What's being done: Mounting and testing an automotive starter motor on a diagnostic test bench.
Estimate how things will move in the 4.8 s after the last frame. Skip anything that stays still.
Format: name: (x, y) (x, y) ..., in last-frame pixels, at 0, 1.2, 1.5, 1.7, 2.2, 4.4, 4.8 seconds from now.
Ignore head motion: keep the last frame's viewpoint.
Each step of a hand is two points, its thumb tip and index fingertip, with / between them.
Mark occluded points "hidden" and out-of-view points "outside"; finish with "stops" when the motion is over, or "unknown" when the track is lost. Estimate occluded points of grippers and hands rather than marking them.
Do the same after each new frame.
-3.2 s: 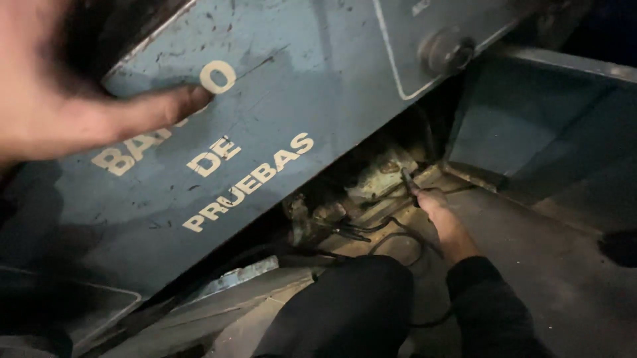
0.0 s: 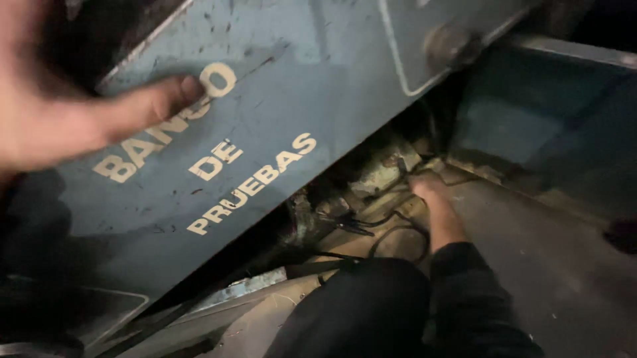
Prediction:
blue metal cabinet door: (209, 316) (209, 316) (209, 316) (209, 316) (209, 316) outside outside
black ground cable: (403, 227) (403, 227) (403, 227) (403, 227) (403, 227) hidden outside

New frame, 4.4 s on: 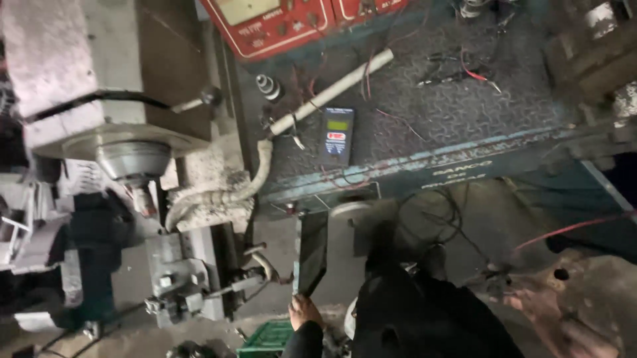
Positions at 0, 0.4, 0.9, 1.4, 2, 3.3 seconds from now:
blue metal cabinet door: (311, 254) (315, 251) (327, 242) stops
metal locking pliers clamp: (527, 293) (545, 305) (513, 269) (503, 258) (468, 225) (465, 237)
black ground cable: (448, 227) (445, 226) (476, 220) (485, 217) (497, 213) (505, 205)
left hand: (320, 308)/(308, 294) (335, 293)/(328, 298) (453, 313)/(457, 226) (491, 348)/(497, 218) (467, 291)/(474, 205) (441, 296)/(474, 229)
right hand: (631, 287)/(586, 253) (555, 323)/(539, 295) (549, 306)/(511, 268) (511, 261)/(481, 230) (503, 245)/(455, 214) (462, 235)/(481, 225)

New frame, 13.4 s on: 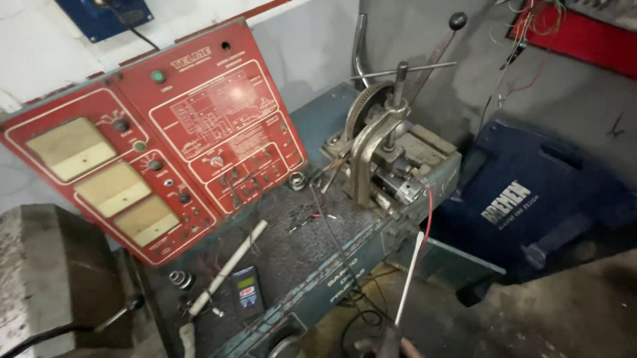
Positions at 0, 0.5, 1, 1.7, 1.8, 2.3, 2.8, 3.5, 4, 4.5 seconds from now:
long black-handled screwdriver: hidden (467, 213) (430, 201) (424, 201) (425, 201) (425, 201) (424, 203) (425, 200) (430, 199) (385, 263)
red power cable: (429, 224) (429, 224) (429, 224) (422, 251) (420, 253) (419, 250) (419, 253) (417, 257) (418, 261) (426, 227)

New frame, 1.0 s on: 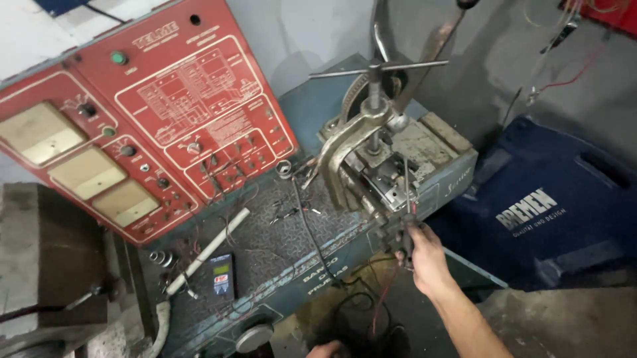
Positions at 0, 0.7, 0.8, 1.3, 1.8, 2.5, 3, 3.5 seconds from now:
long black-handled screwdriver: (409, 214) (402, 213) (404, 213) (401, 214) (403, 214) (404, 212) (409, 212) (347, 273)
red power cable: (383, 293) (365, 291) (366, 289) (376, 278) (377, 278) (380, 277) (383, 279) (398, 244)
left hand: outside/(342, 357) (381, 301)/(363, 280) (385, 296)/(365, 277) (380, 296)/(370, 287) (376, 304)/(371, 294) (374, 309)/(370, 301) (372, 315)/(368, 309) outside/(340, 339)
right hand: (410, 222)/(403, 223) (409, 220)/(402, 225) (410, 219)/(403, 225) (408, 216)/(401, 230) (412, 216)/(403, 227) (408, 216)/(403, 228) (412, 215)/(409, 231) (365, 301)/(359, 292)

